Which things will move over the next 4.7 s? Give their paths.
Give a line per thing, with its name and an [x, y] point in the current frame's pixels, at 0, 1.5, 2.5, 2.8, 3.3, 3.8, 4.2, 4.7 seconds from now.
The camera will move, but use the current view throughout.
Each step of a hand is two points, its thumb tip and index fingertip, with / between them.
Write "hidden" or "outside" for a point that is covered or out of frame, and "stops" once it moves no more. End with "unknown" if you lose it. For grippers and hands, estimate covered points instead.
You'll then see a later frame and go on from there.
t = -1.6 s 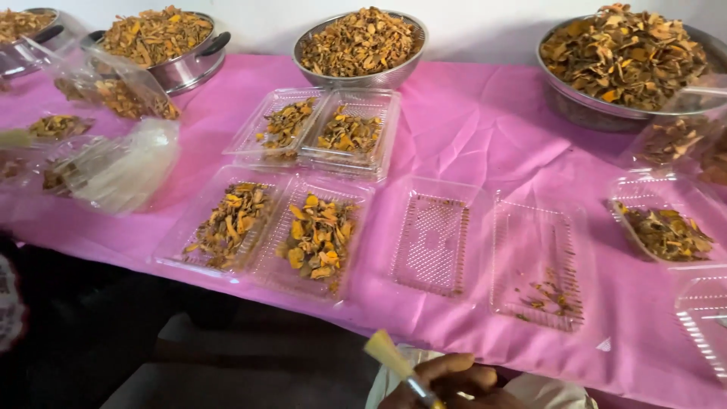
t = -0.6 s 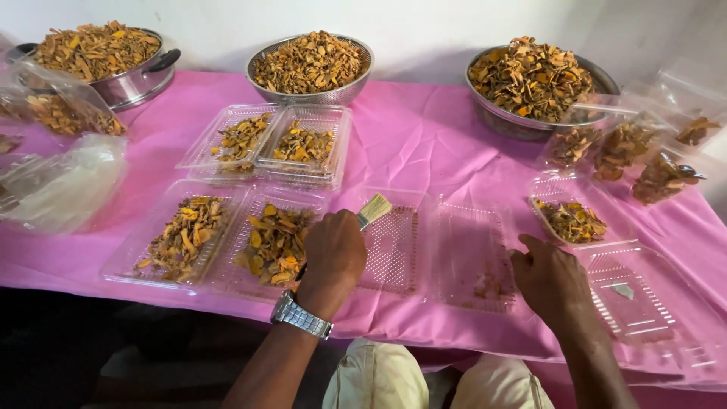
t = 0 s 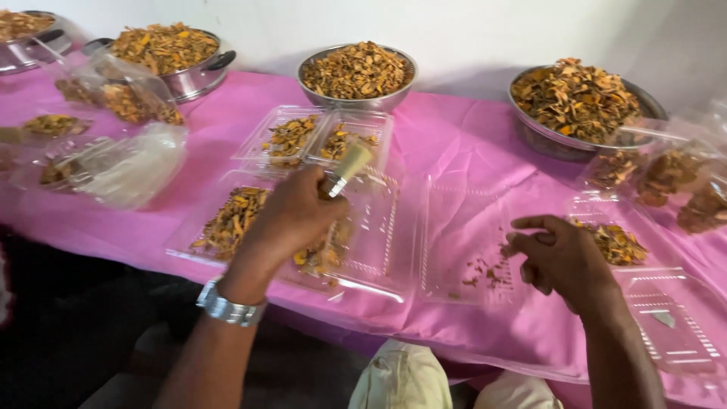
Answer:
yellow-handled paintbrush: [329, 193] [256, 300] hidden hidden hidden hidden [131, 315] [160, 229]
empty clear clamshell tray with crumbs: [418, 236] [295, 193] [252, 298] [279, 335] [209, 361] [40, 351] hidden hidden
left hand: [340, 203]/[329, 202] [247, 304]/[257, 277] [124, 334]/[240, 306] [158, 370]/[244, 324] unknown
right hand: [510, 239]/[511, 229] [359, 174]/[375, 175] [359, 280]/[359, 252] [336, 349]/[331, 319] [283, 384]/[278, 352] [278, 388]/[266, 358] [347, 258]/[363, 240] [349, 246]/[361, 231]

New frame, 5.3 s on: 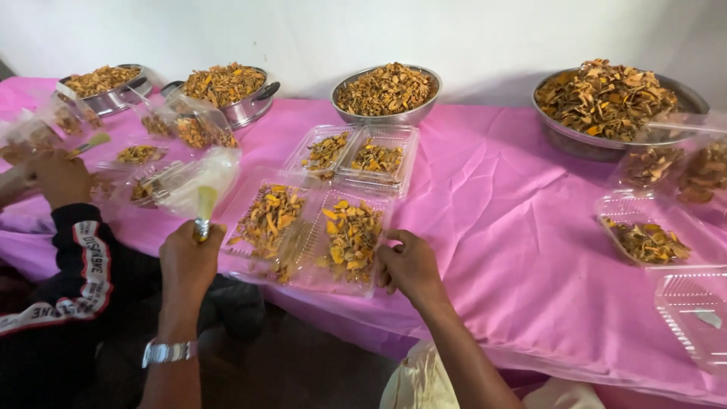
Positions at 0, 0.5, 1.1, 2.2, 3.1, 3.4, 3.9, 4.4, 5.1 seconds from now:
yellow-handled paintbrush: [201, 234] [229, 244] [214, 252] [402, 273] [546, 257] [619, 231] [710, 286] [672, 303] [608, 308]
clear clamshell tray of turmeric slices: [309, 231] [328, 234] [324, 233] [497, 262] stops
left hand: [223, 228]/[212, 239] [243, 234]/[237, 247] [235, 241]/[233, 255] [424, 264]/[415, 270] [589, 239]/[597, 228] [658, 205]/[650, 189] [497, 258]/[513, 251] [492, 260]/[520, 251] [525, 264]/[539, 262]
right hand: [380, 254]/[384, 240] [397, 245]/[400, 234] [406, 252]/[402, 233] [633, 284]/[636, 264] outside [628, 308]/[638, 246] outside [689, 329]/[687, 312] [622, 329]/[617, 313]

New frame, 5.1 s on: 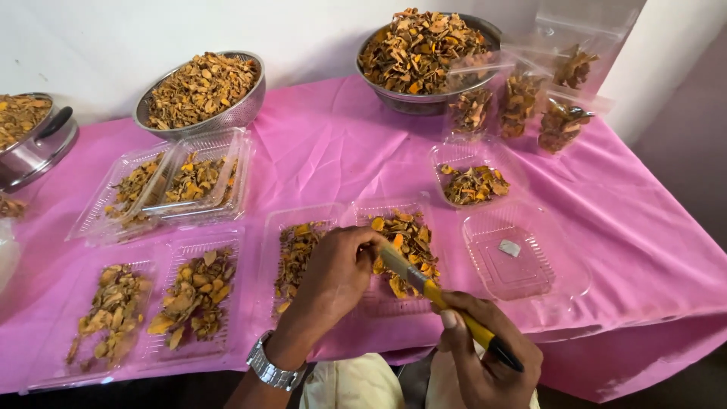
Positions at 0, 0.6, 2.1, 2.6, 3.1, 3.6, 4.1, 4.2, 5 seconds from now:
yellow-handled paintbrush: [435, 293] [444, 283] [542, 306] [425, 306] [485, 298] [586, 316] [525, 313] [522, 313] [444, 312]
curved dried turmeric slice: [376, 244] [374, 257] [520, 263] stops
dried turmeric slice: hidden hidden hidden [371, 259] [411, 256] [468, 262] [530, 269] stops
left hand: [374, 255]/[388, 248] [370, 262]/[380, 254] [372, 271]/[380, 258] [376, 266]/[381, 262] [413, 258]/[413, 257] [415, 266]/[416, 269] [384, 292]/[394, 278] [366, 298]/[389, 275] [380, 265]/[386, 260]
right hand: [449, 314]/[445, 295] [454, 301]/[453, 286] [579, 321]/[568, 309] [443, 319]/[437, 308] [518, 310]/[509, 297] [634, 332]/[622, 325] [562, 321]/[553, 313] [559, 319]/[552, 314] [462, 321]/[458, 308]

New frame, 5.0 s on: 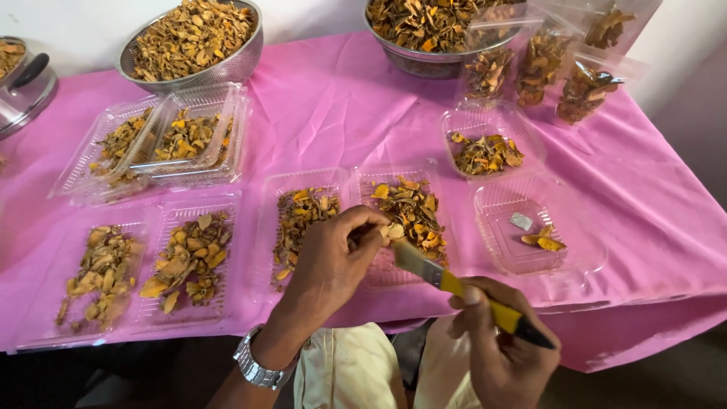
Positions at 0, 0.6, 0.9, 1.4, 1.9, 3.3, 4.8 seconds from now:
yellow-handled paintbrush: [454, 285] [476, 272] [605, 276] [571, 280] [568, 285] [605, 283] [482, 276]
dried turmeric slice: [393, 232] [400, 241] [496, 224] hidden hidden hidden hidden
left hand: [387, 235]/[393, 230] [389, 253]/[398, 242] [488, 225]/[488, 228] [398, 247]/[404, 240] [411, 247]/[430, 230] [482, 221]/[481, 216] [414, 225]/[419, 218]
right hand: [473, 294]/[469, 281] [508, 272]/[498, 270] [659, 293]/[641, 287] [620, 306]/[606, 291] [611, 308]/[593, 293] [637, 300]/[620, 285] [512, 287]/[504, 273]

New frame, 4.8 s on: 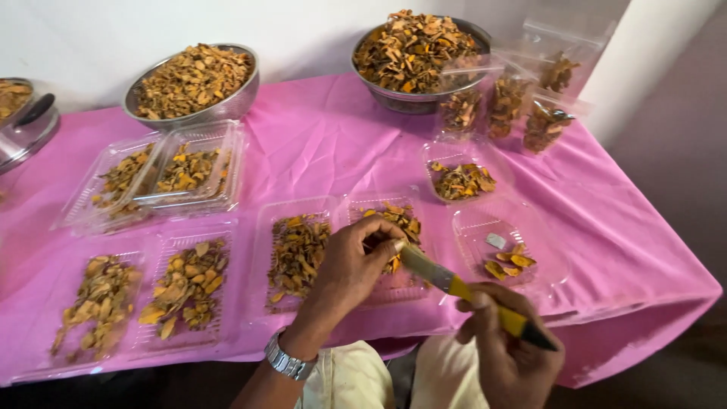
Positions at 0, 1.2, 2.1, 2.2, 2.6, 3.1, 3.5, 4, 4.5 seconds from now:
yellow-handled paintbrush: [463, 291] [538, 305] [495, 291] [506, 274] [615, 306] [543, 303] [473, 313] [524, 296] [596, 301]
dried turmeric slice: hidden hidden [414, 234] [432, 240] [491, 230] hidden hidden hidden hidden
dried turmeric slice: hidden hidden hidden hidden hidden hidden [409, 252] [427, 257] hidden
left hand: [402, 248]/[407, 241] [386, 272]/[411, 266] [417, 235]/[417, 236] [432, 239]/[432, 240] [484, 231]/[482, 242] [394, 290]/[410, 283] [403, 259]/[404, 252] [432, 259]/[431, 253] [404, 254]/[400, 250]
right hand: [489, 299]/[483, 288] [568, 315]/[560, 307] [510, 291]/[505, 285] [534, 291]/[523, 281] [660, 319]/[639, 319] [575, 314]/[563, 308] [489, 311]/[479, 306] [555, 308]/[541, 297] [637, 322]/[627, 315]

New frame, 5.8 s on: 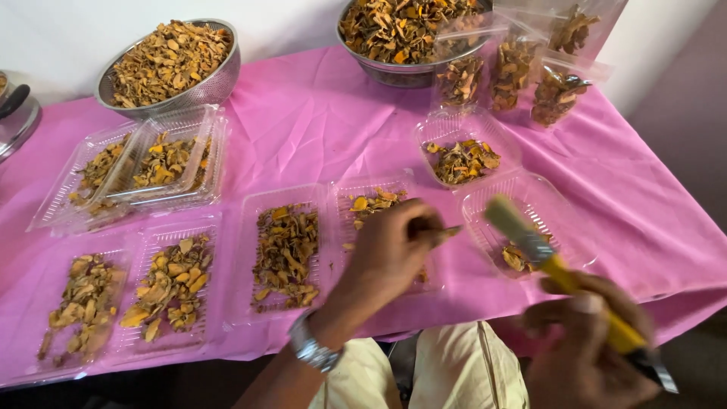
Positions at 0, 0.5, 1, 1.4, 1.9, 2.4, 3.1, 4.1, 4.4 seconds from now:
yellow-handled paintbrush: [557, 270] [528, 265] [499, 284] [424, 284] [443, 281] [599, 301] [534, 291] [469, 286] [554, 286]
dried turmeric slice: hidden hidden hidden [370, 228] [381, 239] [431, 230] [501, 218] stops
dried turmeric slice: hidden hidden hidden hidden hidden hidden hidden [395, 239] [443, 215]
left hand: [448, 239]/[444, 239] [363, 209]/[366, 209] [359, 241]/[371, 218] [379, 232]/[378, 221] [382, 234]/[386, 224] [462, 213]/[466, 211] [374, 237]/[372, 233] [399, 238]/[400, 228] [456, 216]/[453, 212]
right hand: [588, 295]/[573, 278] [537, 284]/[547, 269] [515, 312]/[520, 291] [434, 309]/[436, 284] [466, 297]/[461, 281] [647, 326]/[629, 309] [570, 305]/[556, 294] [486, 296]/[477, 288] [580, 301]/[568, 292]

